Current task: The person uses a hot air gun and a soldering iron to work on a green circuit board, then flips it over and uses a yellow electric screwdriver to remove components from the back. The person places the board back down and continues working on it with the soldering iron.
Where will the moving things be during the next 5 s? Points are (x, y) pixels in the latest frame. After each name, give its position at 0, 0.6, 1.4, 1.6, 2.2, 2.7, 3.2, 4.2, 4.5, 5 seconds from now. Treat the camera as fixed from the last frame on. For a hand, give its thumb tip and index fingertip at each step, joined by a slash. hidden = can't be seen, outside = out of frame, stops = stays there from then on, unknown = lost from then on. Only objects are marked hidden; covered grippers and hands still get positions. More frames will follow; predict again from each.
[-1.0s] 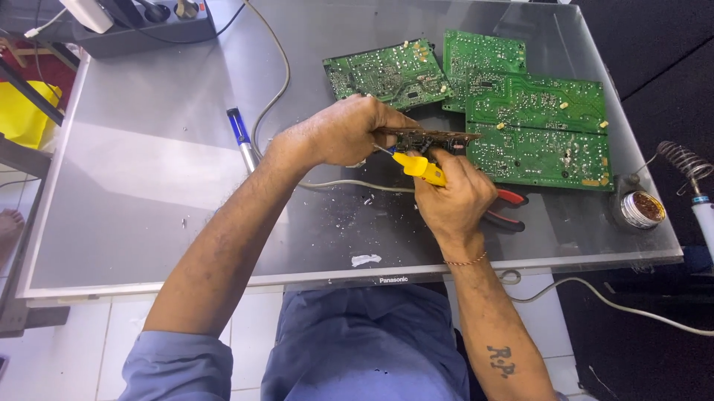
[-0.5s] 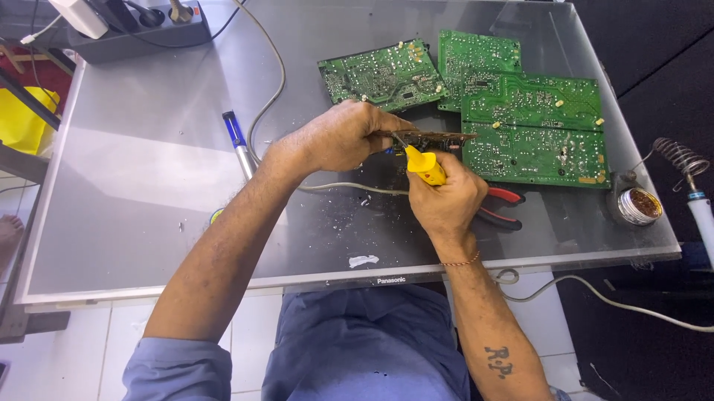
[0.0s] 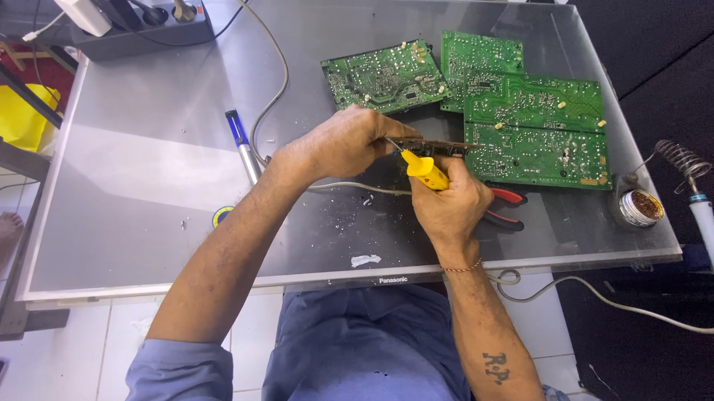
green circuit board with brown component side: (419, 145) (419, 143) (402, 153) (404, 154) (398, 159) stops
yellow electric screwdriver: (425, 170) (449, 180) (451, 236) (437, 249) (478, 239) (496, 243) (510, 261) (567, 260) (439, 280) (270, 255)
small black capacitor: hidden hidden hidden hidden (446, 227) (452, 234) (349, 199) (344, 166) (343, 158) (343, 158)
left hand: (395, 144)/(422, 134) (399, 142)/(424, 134) (380, 173)/(411, 164) (382, 180)/(412, 160) (399, 214)/(408, 176) (452, 246)/(448, 227) (385, 195)/(381, 193) (326, 160)/(318, 158) (436, 317)/(438, 290) (274, 272)/(274, 245)
right hand: (419, 165)/(433, 166) (432, 173)/(440, 182) (441, 241)/(444, 225) (428, 252)/(428, 239) (446, 238)/(452, 230) (458, 250)/(462, 238) (465, 260)/(468, 251) (530, 263)/(547, 237) (423, 301)/(450, 238) (461, 330)/(476, 260)

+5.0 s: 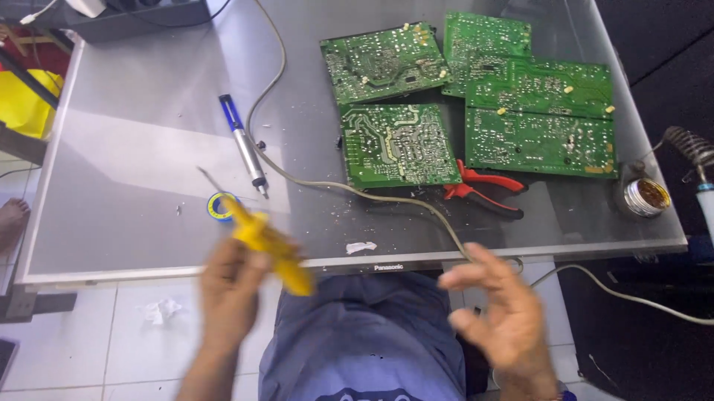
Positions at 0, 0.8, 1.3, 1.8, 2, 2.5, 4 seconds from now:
green circuit board with brown component side: (398, 145) (398, 145) (398, 145) (398, 145) (398, 145) (398, 145) (375, 151)
yellow electric screwdriver: (263, 241) (174, 197) (174, 197) (175, 198) (175, 196) (176, 208) (176, 208)
soldering iron with pale blue handle: (707, 206) outside outside outside outside (637, 215) (488, 193)
left hand: (267, 257)/(267, 231) (182, 200)/(160, 195) (178, 201)/(159, 195) (182, 202)/(165, 200) (181, 203)/(163, 197) (157, 191)/(127, 180) (354, 173)/(321, 131)
right hand: (453, 317)/(471, 247) outside outside outside outside (672, 220)/(673, 231) (459, 218)/(488, 178)

